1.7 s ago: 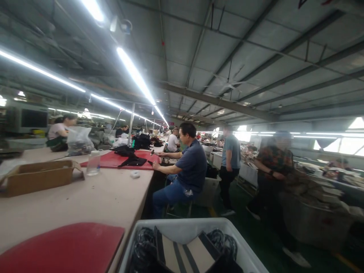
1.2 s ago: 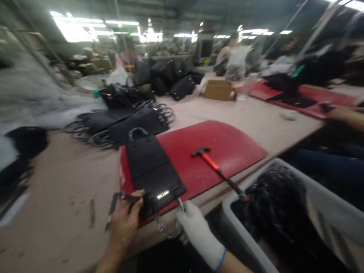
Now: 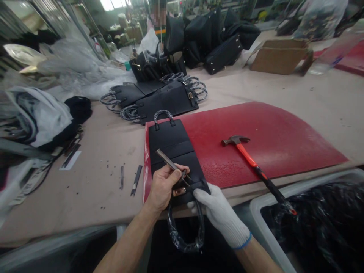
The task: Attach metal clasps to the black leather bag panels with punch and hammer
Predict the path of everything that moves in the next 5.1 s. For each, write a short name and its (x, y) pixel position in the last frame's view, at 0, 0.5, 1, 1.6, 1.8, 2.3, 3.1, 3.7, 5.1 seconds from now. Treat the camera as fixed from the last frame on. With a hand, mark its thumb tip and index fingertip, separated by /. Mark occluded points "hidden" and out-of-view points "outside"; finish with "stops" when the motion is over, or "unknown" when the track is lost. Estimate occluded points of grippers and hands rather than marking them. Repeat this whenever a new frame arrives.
orange and black claw hammer: (255, 168) (255, 168) (255, 168) (255, 168) (255, 168) (255, 168) (255, 168) (255, 168) (253, 175)
black leather bag panel with handles: (175, 159) (175, 158) (174, 157) (174, 157) (173, 157) (173, 157) (173, 158) (171, 154) (168, 154)
two-pronged metal punch: (172, 165) (175, 161) (176, 160) (176, 162) (177, 162) (177, 165) (177, 164) (178, 159) (189, 173)
left hand: (183, 168)/(183, 169) (184, 167)/(186, 168) (185, 169)/(188, 169) (185, 169)/(187, 168) (185, 169)/(188, 169) (185, 170)/(187, 169) (187, 169)/(189, 168) (187, 168)/(189, 165) (194, 177)/(196, 176)
right hand: (193, 190)/(191, 189) (190, 192)/(188, 194) (190, 192)/(187, 191) (189, 189)/(187, 191) (189, 188)/(188, 190) (189, 189)/(187, 188) (192, 192)/(188, 194) (187, 183)/(187, 186) (244, 168)/(241, 168)

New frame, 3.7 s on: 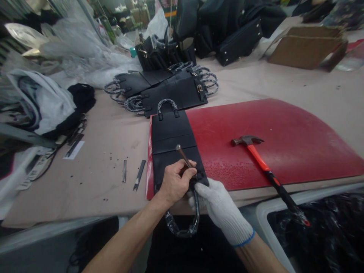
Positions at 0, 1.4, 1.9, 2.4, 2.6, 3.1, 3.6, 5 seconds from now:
orange and black claw hammer: (267, 171) (265, 182) (324, 181) (281, 182) (270, 182) (252, 163) stops
two-pronged metal punch: (187, 160) (199, 172) (199, 171) (200, 174) (201, 173) (202, 172) (110, 160) (105, 171)
left hand: (194, 169)/(196, 166) (200, 178)/(203, 177) (200, 179)/(204, 177) (199, 179)/(204, 178) (199, 179)/(203, 179) (201, 179)/(203, 180) (120, 164)/(120, 171) (156, 193)/(167, 193)
right hand: (194, 184)/(193, 188) (256, 172)/(252, 171) (282, 172)/(271, 177) unknown

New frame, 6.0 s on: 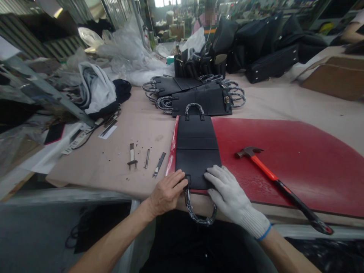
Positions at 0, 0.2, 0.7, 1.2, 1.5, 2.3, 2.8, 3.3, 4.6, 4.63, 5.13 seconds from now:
flat dark metal chisel punch: (159, 164) (159, 164) (159, 164) (157, 162) (159, 165) (186, 172) (188, 173) (188, 173) (186, 170) (186, 170) (189, 170)
left hand: (180, 188)/(190, 181) (174, 182)/(180, 176) (155, 160)/(153, 162) (158, 164)/(155, 168) (162, 165)/(160, 162) (189, 173)/(190, 171) (190, 175)/(193, 173) (192, 174)/(195, 173) (193, 173)/(193, 171) (193, 173)/(193, 171) (195, 174)/(196, 172)

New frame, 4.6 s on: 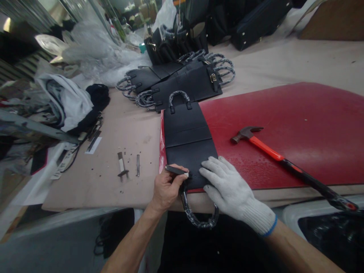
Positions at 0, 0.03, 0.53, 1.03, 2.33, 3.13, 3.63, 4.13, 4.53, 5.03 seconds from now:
orange and black claw hammer: (282, 160) (282, 160) (282, 160) (282, 160) (254, 200) (224, 162) stops
flat dark metal chisel punch: (177, 171) (178, 171) (180, 171) (182, 172) (191, 170) (185, 179) (170, 168) (185, 172) (183, 172) (185, 177)
left hand: (185, 173)/(185, 171) (185, 173)/(185, 170) (187, 173)/(188, 171) (189, 175)/(190, 173) (193, 177)/(196, 175) (191, 180)/(193, 177) (180, 171)/(181, 168) (191, 174)/(193, 171) (191, 174)/(192, 171) (191, 177)/(193, 175)
right hand: (207, 184)/(200, 171) (207, 184)/(200, 171) (208, 185)/(200, 171) (253, 165)/(252, 151) (247, 200)/(253, 201) (215, 161)/(219, 162) stops

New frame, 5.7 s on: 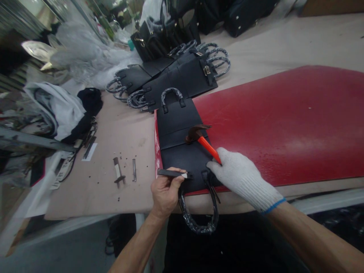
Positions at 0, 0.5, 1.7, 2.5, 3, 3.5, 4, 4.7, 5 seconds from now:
orange and black claw hammer: (222, 165) (223, 165) (245, 169) (260, 237) (273, 187) (259, 164) (260, 168) stops
flat dark metal chisel punch: (173, 174) (178, 174) (186, 173) (190, 173) (191, 171) (189, 170) (172, 165) (145, 167) (145, 167)
left hand: (182, 175)/(181, 171) (186, 176)/(186, 173) (191, 176)/(194, 175) (194, 176)/(196, 176) (194, 176)/(195, 177) (193, 176)/(195, 175) (177, 166)/(179, 164) (137, 162)/(137, 166) (138, 164)/(132, 168)
right hand: (212, 162)/(218, 163) (212, 161)/(218, 163) (230, 153)/(236, 165) (266, 217)/(270, 217) (258, 185)/(268, 190) (225, 165)/(224, 151) (206, 176)/(198, 158) (204, 172)/(198, 156) (203, 171)/(198, 156)

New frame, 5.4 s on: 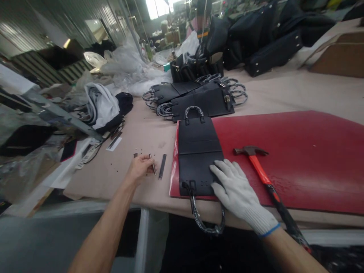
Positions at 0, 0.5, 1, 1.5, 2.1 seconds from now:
thin round metal punch: (153, 164) (195, 171) (197, 172) (198, 172) (200, 180)
left hand: (158, 160)/(154, 161) (201, 169)/(197, 169) (201, 170)/(198, 171) (200, 173)/(203, 175) (201, 180)/(206, 181)
right hand: (215, 181)/(211, 167) (216, 183)/(211, 168) (215, 183)/(211, 168) (216, 183)/(211, 168) (258, 177)/(261, 167)

